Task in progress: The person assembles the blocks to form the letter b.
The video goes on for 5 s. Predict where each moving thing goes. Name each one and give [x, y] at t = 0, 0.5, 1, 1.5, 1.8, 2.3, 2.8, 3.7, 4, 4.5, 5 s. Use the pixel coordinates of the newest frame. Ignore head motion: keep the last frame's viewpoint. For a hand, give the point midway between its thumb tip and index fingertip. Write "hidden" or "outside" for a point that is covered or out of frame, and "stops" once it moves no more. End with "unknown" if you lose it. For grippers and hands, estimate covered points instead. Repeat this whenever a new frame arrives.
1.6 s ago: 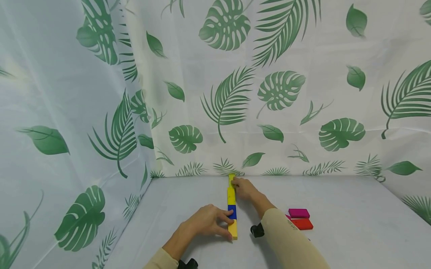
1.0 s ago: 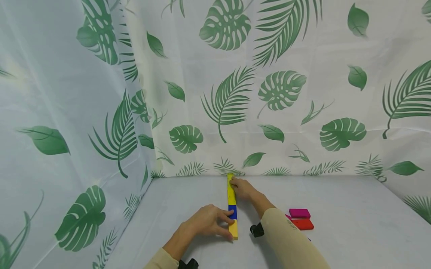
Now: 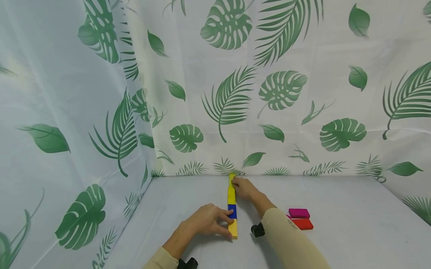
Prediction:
right hand: [239, 183] [239, 184] [238, 184] [236, 186] [235, 187] [236, 188] [236, 188] [254, 190] [256, 193] [262, 200] [271, 211]

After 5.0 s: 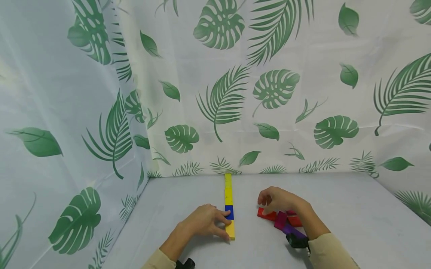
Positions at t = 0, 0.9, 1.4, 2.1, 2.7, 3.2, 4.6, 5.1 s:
red block: [267, 214] [266, 214] [263, 209] [258, 204] [254, 201] [251, 201] [242, 202] [241, 201]
right hand: [268, 209] [269, 212] [265, 208] [261, 203] [260, 201] [258, 201] [250, 200] [249, 200]

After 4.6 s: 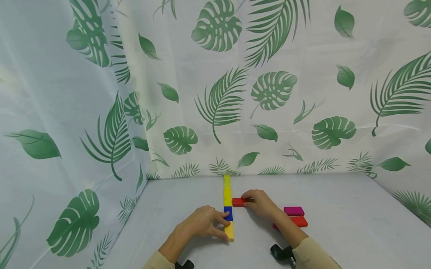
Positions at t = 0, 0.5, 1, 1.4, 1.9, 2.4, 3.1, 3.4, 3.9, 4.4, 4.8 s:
right hand: [249, 201] [248, 201] [248, 201] [248, 201] [248, 201] [253, 193] [272, 189] [280, 193] [287, 197] [291, 204] [293, 208]

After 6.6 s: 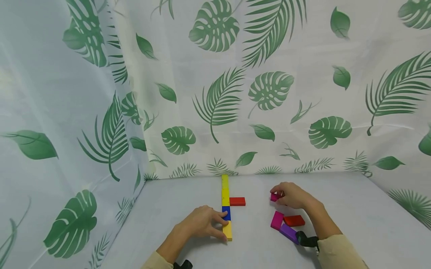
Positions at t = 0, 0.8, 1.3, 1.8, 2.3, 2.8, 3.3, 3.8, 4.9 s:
magenta block: [277, 197] [263, 186] [258, 189] [255, 195] [254, 199] stops
right hand: [280, 197] [266, 187] [261, 188] [260, 194] [259, 200] [259, 202] stops

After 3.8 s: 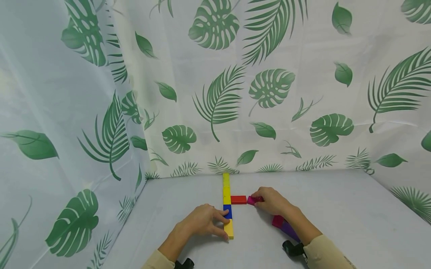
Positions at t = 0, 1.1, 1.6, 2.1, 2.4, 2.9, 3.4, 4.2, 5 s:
right hand: [259, 202] [259, 202] [259, 201] [262, 195] [263, 192] [266, 187] [274, 190] [279, 206] [280, 217]

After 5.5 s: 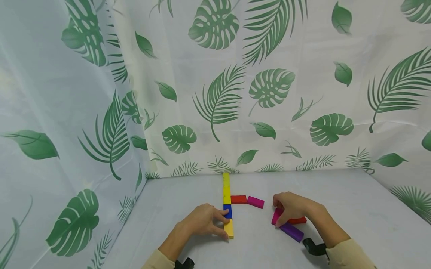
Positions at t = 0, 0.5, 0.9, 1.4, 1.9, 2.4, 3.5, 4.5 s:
magenta block: [277, 217] [274, 214] [273, 214] [272, 214] [271, 215] stops

